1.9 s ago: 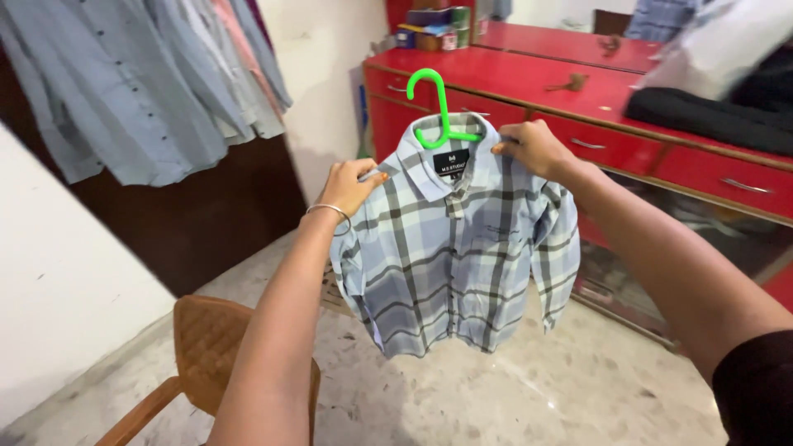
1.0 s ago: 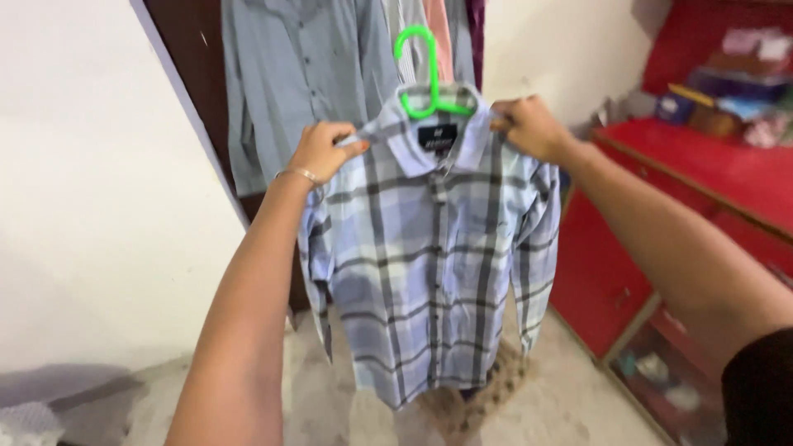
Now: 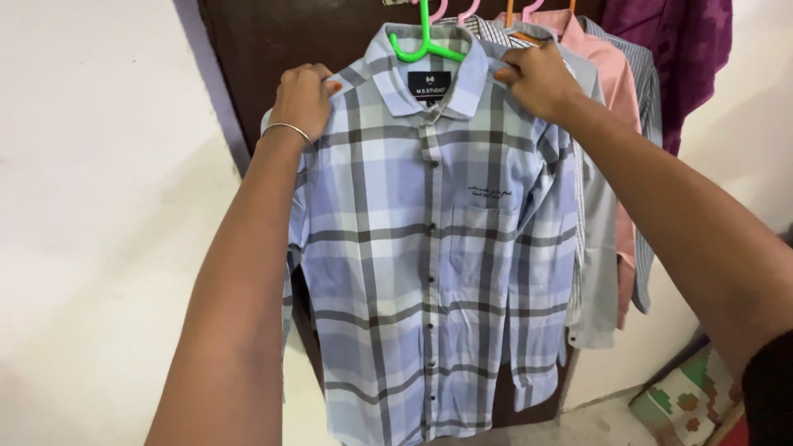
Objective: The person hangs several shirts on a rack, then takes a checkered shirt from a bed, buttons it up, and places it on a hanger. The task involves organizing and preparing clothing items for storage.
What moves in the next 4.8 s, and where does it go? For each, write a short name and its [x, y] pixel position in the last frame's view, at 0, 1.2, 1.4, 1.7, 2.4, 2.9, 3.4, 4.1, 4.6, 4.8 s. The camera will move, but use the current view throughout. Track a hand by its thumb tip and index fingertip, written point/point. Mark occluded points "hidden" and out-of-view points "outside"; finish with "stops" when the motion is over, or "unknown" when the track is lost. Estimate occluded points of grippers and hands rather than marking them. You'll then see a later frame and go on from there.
left hand: [333, 83]/[332, 78] [336, 85]/[331, 87] [328, 87]/[328, 84] [323, 97]/[323, 88] [387, 202]/[369, 181] [400, 322]/[391, 325] outside outside outside outside
right hand: [497, 72]/[504, 70] [481, 83]/[486, 86] [483, 88]/[480, 82] [486, 102]/[487, 82] [463, 186]/[469, 172] [446, 312]/[453, 305] outside outside outside outside

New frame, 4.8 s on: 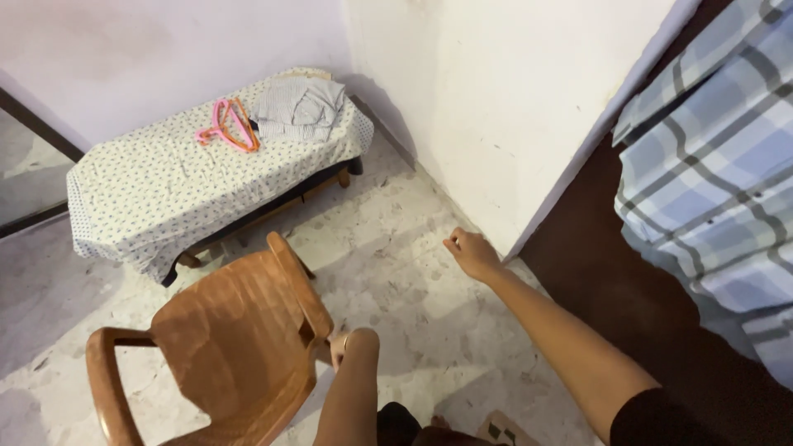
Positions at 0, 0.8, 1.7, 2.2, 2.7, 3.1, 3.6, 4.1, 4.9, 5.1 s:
brown plastic chair: [229, 341] [202, 346] [202, 346] hidden hidden hidden hidden hidden hidden hidden
white checkered shirt: [300, 109] [300, 109] [300, 109] [300, 109] [262, 123] [254, 104] [258, 95] [266, 36] outside outside
left hand: [359, 347]/[356, 344] [349, 218]/[347, 221] [254, 165]/[256, 169] [268, 166]/[267, 157] [263, 153]/[263, 137] [266, 133]/[265, 128] [259, 51]/[273, 65] outside outside outside
right hand: [445, 242]/[454, 244] [397, 196]/[406, 200] [314, 145]/[324, 152] [305, 155]/[317, 160] [296, 157]/[298, 162] [265, 118]/[272, 130] [259, 76]/[279, 76] outside outside outside

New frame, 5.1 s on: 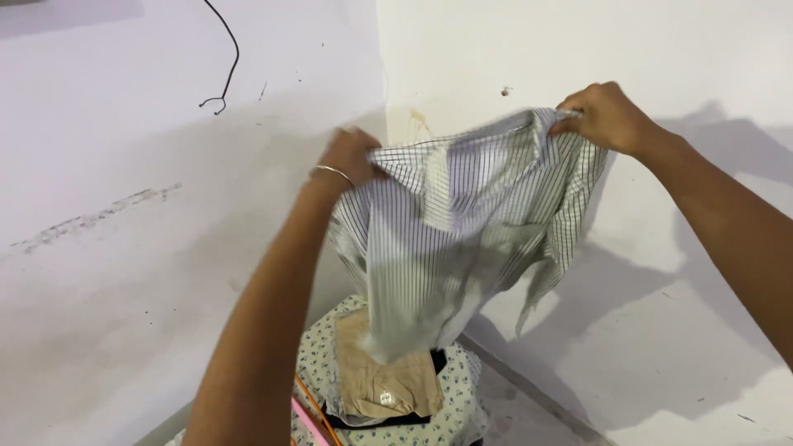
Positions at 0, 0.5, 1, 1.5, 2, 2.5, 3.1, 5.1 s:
white checkered shirt: [458, 229] [444, 205] [384, 225] [326, 234] [323, 246] [315, 255] [303, 254] [306, 354]
left hand: [385, 177]/[378, 149] [316, 106]/[310, 112] [228, 131]/[222, 139] [167, 143]/[166, 156] [159, 158]/[158, 169] [155, 170]/[154, 180] [136, 173]/[135, 184] outside
right hand: [554, 127]/[558, 117] [568, 76]/[568, 82] [475, 84]/[470, 89] [400, 112]/[403, 119] [384, 129]/[386, 134] [372, 133]/[375, 140] [357, 135]/[358, 140] [356, 143]/[356, 133]

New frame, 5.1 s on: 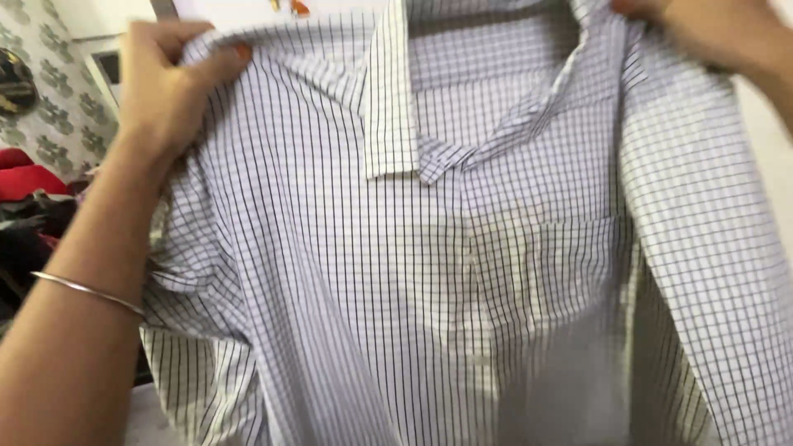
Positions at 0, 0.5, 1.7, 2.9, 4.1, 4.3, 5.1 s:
white checkered shirt: [458, 248] [416, 299] [397, 310] [379, 295] [381, 311] stops
left hand: [237, 61]/[240, 51] [307, 188]/[307, 189] [397, 293]/[382, 274] [375, 354]/[379, 352] [372, 374]/[375, 370] [372, 375]/[375, 372] [364, 378]/[367, 374]
right hand: [613, 18]/[619, 7] [481, 166]/[488, 169] [423, 300]/[426, 278] [383, 359]/[392, 365] [380, 373]/[381, 381] [379, 372]/[382, 379] [378, 387]/[380, 384]

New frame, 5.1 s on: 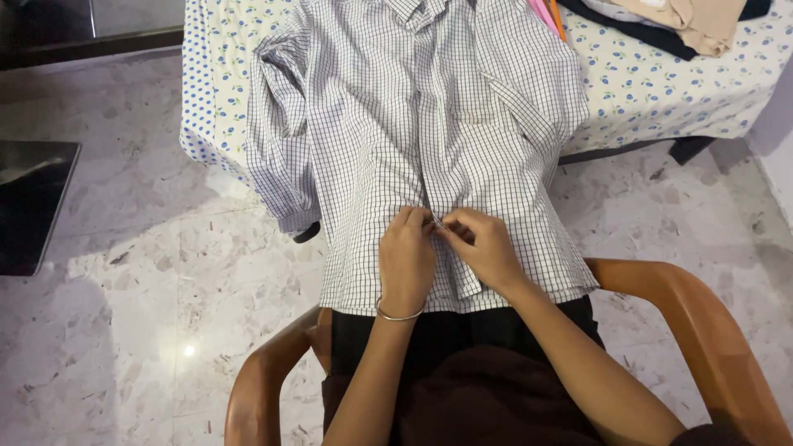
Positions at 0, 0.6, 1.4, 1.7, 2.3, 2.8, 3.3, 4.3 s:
white checkered shirt: [428, 149] [435, 153] [434, 151] [435, 154] [436, 159] [427, 159] [423, 161] [424, 171]
left hand: [425, 225]/[427, 220] [440, 228]/[437, 220] [435, 226]/[431, 220] [438, 231]/[434, 224] [436, 237]/[433, 237] [434, 239]/[432, 242] [432, 238]/[431, 241] [435, 244]/[433, 244]
right hand: [441, 232]/[442, 228] [449, 229]/[450, 222] [455, 233]/[450, 227] [451, 239]/[447, 232] [449, 241]/[446, 246] [444, 246]/[444, 246] [442, 243]/[439, 236] [445, 254]/[440, 242]

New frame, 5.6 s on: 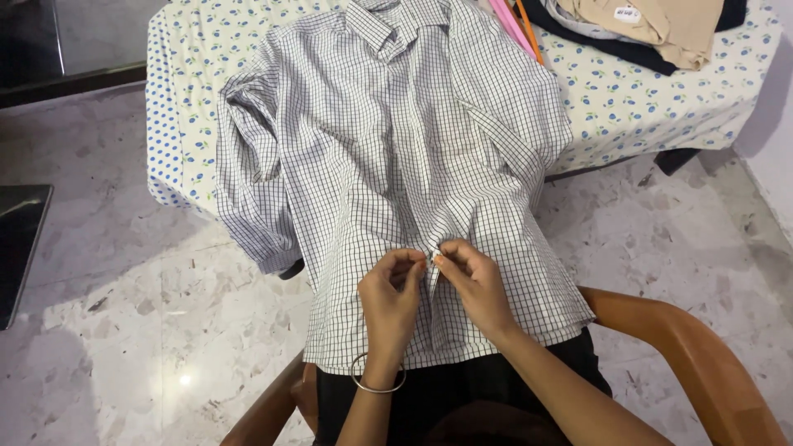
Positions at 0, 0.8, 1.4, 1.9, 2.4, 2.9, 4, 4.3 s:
white checkered shirt: [415, 186] [413, 185] [417, 207] [427, 221] [426, 215] [423, 212] [423, 237] [434, 235]
left hand: [420, 265]/[422, 257] [417, 326]/[412, 270] [406, 356]/[411, 357] [413, 185]/[406, 165] [403, 188]/[408, 163] [411, 187]/[408, 188] [402, 145]/[394, 150] [412, 150]/[409, 148]
right hand: [438, 260]/[431, 259] [507, 328]/[476, 271] [562, 361]/[546, 355] [420, 182]/[428, 176] [424, 186]/[422, 190] [426, 188]/[423, 186] [423, 164]/[429, 164] [431, 155]/[429, 151]

